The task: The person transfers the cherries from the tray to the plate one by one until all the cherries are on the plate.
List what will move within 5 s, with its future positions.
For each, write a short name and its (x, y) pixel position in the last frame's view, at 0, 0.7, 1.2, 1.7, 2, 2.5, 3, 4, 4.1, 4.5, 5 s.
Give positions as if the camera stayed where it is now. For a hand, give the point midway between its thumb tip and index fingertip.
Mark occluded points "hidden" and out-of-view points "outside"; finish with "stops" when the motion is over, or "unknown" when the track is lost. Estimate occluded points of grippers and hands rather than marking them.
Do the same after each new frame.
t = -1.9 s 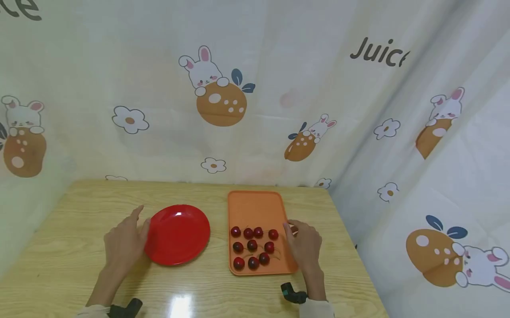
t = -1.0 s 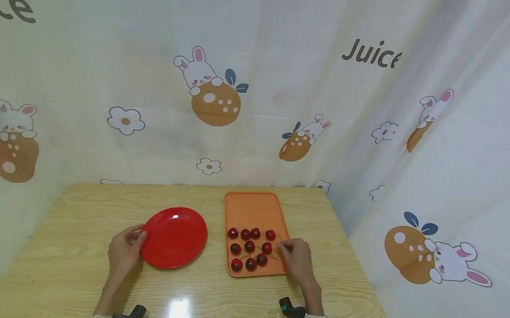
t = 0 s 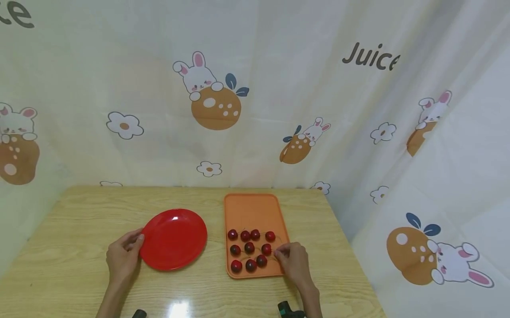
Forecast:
pair of red cherries: (264, 255) (264, 254) (266, 252) (265, 249) (263, 246) (260, 244) (257, 243) (252, 241) (251, 241) (246, 240) (241, 239)
right hand: (283, 248) (285, 246) (287, 243) (285, 240) (283, 238) (279, 237) (277, 236) (270, 234) (270, 234) (266, 232) (262, 232)

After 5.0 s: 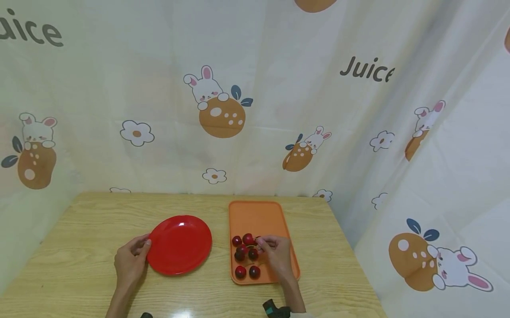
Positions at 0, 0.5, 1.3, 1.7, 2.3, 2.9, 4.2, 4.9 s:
pair of red cherries: (245, 245) (238, 244) (224, 243) (218, 243) (209, 243) (202, 245) (187, 244) (178, 242)
right hand: (266, 237) (259, 237) (245, 235) (241, 235) (232, 236) (225, 237) (212, 233) (203, 230)

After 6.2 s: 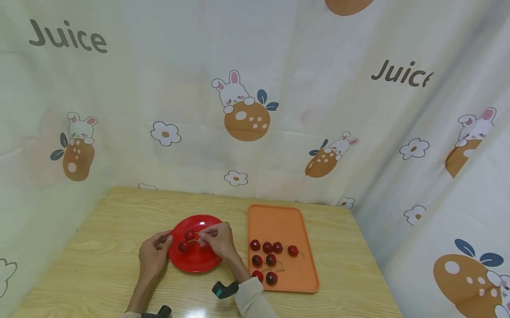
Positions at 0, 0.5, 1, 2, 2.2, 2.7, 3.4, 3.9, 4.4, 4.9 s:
right hand: (210, 231) (210, 231) (209, 232) (208, 232) (207, 232) (211, 230) (225, 224) (244, 224) (261, 225) (280, 229)

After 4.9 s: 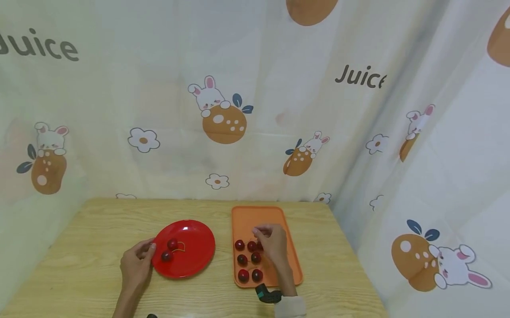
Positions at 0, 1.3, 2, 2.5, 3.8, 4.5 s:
right hand: (262, 227) (276, 249) (274, 255) (274, 256) (277, 252) (278, 250)

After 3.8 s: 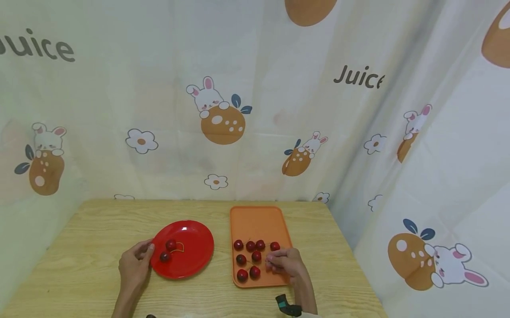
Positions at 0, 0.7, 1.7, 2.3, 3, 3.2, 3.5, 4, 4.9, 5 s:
pair of red cherries: (256, 264) (256, 261) (249, 255) (245, 254) (239, 253) (237, 253) (234, 252) (227, 251) (218, 250) (217, 250)
right hand: (276, 253) (277, 251) (270, 249) (266, 248) (261, 247) (260, 246) (257, 245) (249, 243) (241, 242) (240, 242)

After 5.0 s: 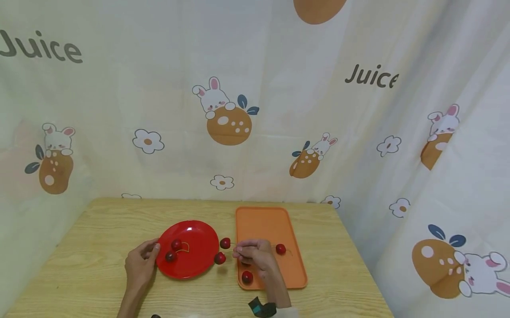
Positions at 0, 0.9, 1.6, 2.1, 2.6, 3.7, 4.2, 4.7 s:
pair of red cherries: (222, 251) (212, 253) (205, 255) (201, 255) (197, 255) (193, 255) stops
right hand: (246, 243) (236, 244) (229, 245) (225, 245) (221, 245) (216, 243) stops

